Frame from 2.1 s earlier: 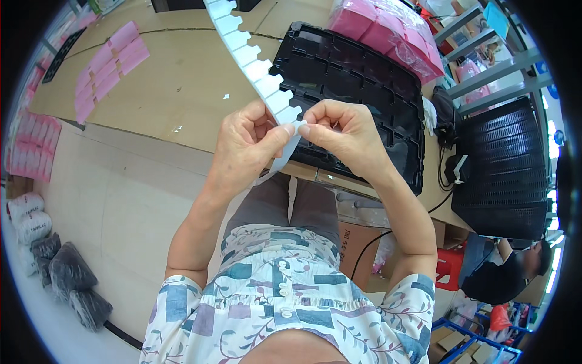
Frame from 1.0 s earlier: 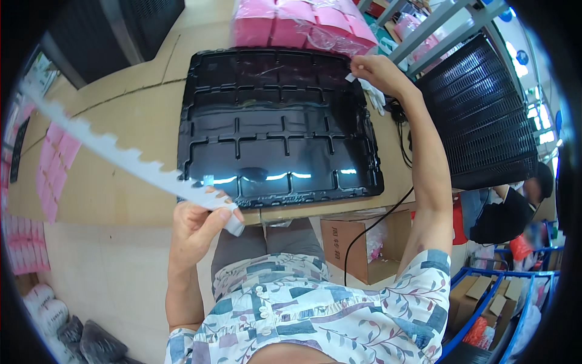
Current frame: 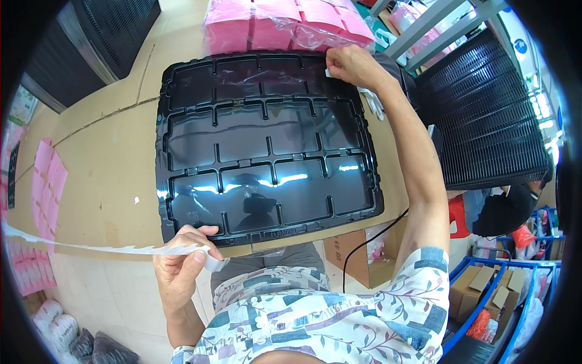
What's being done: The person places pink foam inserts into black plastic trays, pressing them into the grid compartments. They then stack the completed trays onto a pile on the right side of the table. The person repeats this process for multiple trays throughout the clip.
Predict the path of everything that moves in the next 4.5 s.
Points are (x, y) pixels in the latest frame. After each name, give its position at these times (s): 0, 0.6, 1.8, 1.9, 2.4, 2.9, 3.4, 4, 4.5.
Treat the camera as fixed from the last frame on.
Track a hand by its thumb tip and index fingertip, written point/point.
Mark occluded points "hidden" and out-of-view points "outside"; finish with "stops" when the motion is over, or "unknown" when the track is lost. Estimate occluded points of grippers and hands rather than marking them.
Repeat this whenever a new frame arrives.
white notched adhesive strip: (105, 249) (104, 252) (134, 190) (138, 193) (142, 197) (122, 226) (136, 241) (138, 248) (139, 249)
small white adhesive tab: (328, 73) hidden (255, 221) (255, 224) (265, 227) (382, 163) hidden hidden hidden
small white adhesive tab: hidden hidden hidden hidden (227, 236) (348, 180) (355, 183) stops
left hand: (202, 252)/(213, 254) (204, 255)/(212, 258) (211, 238)/(208, 221) (215, 242)/(210, 221) (208, 236)/(210, 225) (218, 257)/(215, 249) (223, 258)/(219, 257) (227, 260)/(222, 257) (227, 261)/(224, 259)
right hand: (333, 68)/(334, 64) (330, 71)/(333, 66) (221, 238)/(224, 230) (224, 237)/(225, 233) (234, 237)/(233, 228) (351, 175)/(354, 174) (357, 180)/(364, 174) (354, 176)/(362, 172) (357, 181)/(364, 178)

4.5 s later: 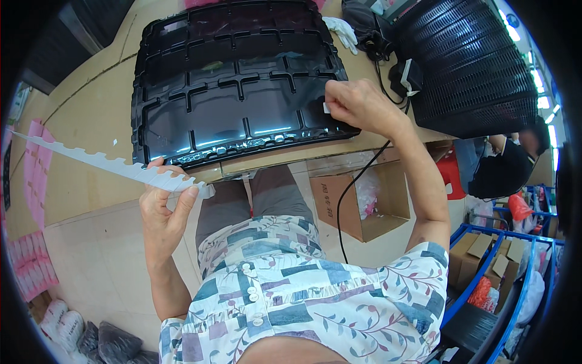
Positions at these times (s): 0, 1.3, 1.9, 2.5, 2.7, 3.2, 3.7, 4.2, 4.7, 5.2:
white notched adhesive strip: (102, 161) (13, 173) stops
pink foam grid insert: hidden hidden outside outside outside outside outside outside (233, 25) (236, 46)
left hand: (196, 188)/(192, 187) (181, 12)/(187, 6) outside outside outside outside outside unknown
right hand: (331, 105)/(337, 100) (385, 200)/(388, 199) outside outside outside outside (314, 10)/outside outside (314, 67)/(301, 59) (337, 90)/(331, 78)

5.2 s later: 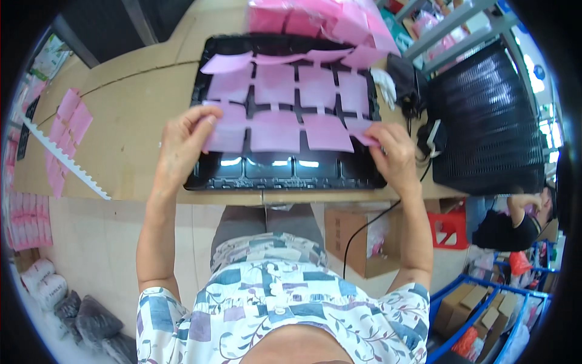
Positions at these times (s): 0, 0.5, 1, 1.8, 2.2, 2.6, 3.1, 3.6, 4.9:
pink foam grid insert: (296, 88) (293, 102) (293, 107) (290, 106) (293, 100) (294, 103) (293, 102) (293, 104) (291, 107)
left hand: (212, 121)/(219, 117) (202, 142)/(204, 138) (203, 145)/(206, 138) (205, 147)/(205, 137) (206, 149)/(208, 140) (206, 148)/(207, 139) (207, 149)/(207, 140) (208, 150)/(207, 139) (206, 151)/(210, 144)
right hand: (372, 145)/(370, 135) (375, 164)/(371, 157) (373, 174)/(370, 166) (381, 168)/(377, 155) (376, 175)/(371, 164) (382, 173)/(377, 160) (377, 173)/(371, 163) (372, 180)/(371, 166) (374, 148)/(374, 144)

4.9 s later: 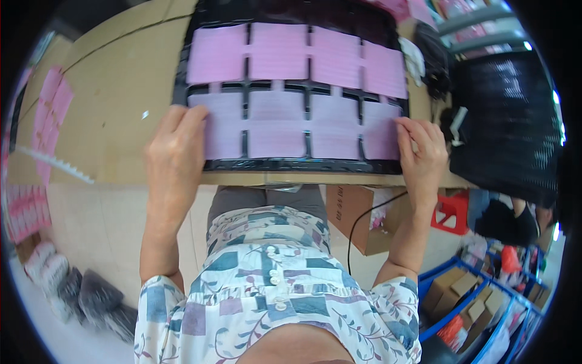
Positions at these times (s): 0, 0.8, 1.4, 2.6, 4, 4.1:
left hand: (198, 120)/(202, 112) (193, 118)/(197, 111) (194, 117)/(195, 110) (243, 169)/(224, 131) (251, 1)/outside (265, 14)/outside
right hand: (399, 128)/(400, 123) (393, 124)/(400, 114) (391, 125)/(403, 108) (388, 148)/(391, 128) (377, 17)/(379, 14) (376, 16)/(379, 13)

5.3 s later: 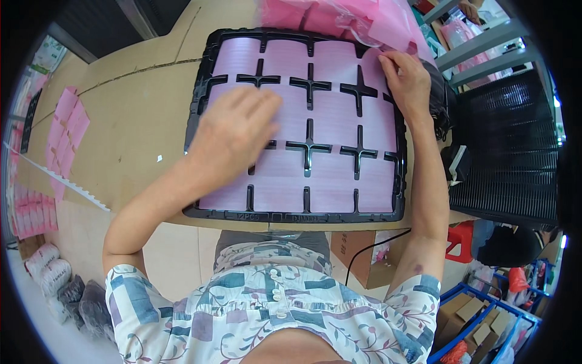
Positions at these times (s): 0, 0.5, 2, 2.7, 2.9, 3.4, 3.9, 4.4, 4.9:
pink foam grid insert: (310, 114) (311, 115) (293, 115) (293, 115) (293, 115) (296, 116) (296, 114) stops
left hand: (271, 128)/(277, 100) (236, 50)/(232, 44) (220, 271)/(218, 273) (184, 244)/(179, 244) (198, 186)/(193, 176) (225, 154)/(217, 146) (217, 156)/(209, 158) (220, 159)/(214, 135) (221, 182)/(214, 160)
right hand: (383, 57)/(386, 56) (379, 60)/(382, 59) (321, 238)/(320, 232) (403, 200)/(397, 195) (427, 182)/(423, 173) (417, 170)/(411, 165) (399, 174)/(394, 173) (394, 180)/(396, 175) (364, 204)/(370, 186)

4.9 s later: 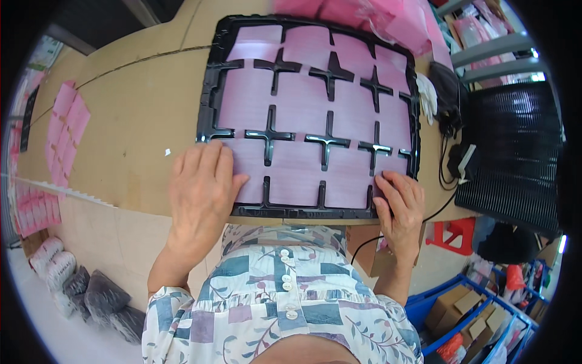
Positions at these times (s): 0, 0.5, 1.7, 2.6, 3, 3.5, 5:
pink foam grid insert: (314, 105) (316, 103) (313, 106) (320, 112) (320, 114) (321, 122) (323, 114)
left hand: (234, 176)/(227, 155) (251, 34)/(250, 25) (241, 36)/(245, 19) (240, 29)/(250, 13) (239, 29)/(248, 13) (334, 101)/(352, 75) (364, 104)/(367, 55)
right hand: (376, 198)/(383, 181) (406, 75)/(407, 69) (396, 67)/(404, 56) (396, 60)/(407, 57) (396, 60)/(404, 60) (395, 58)/(399, 52) (397, 58)/(409, 60)

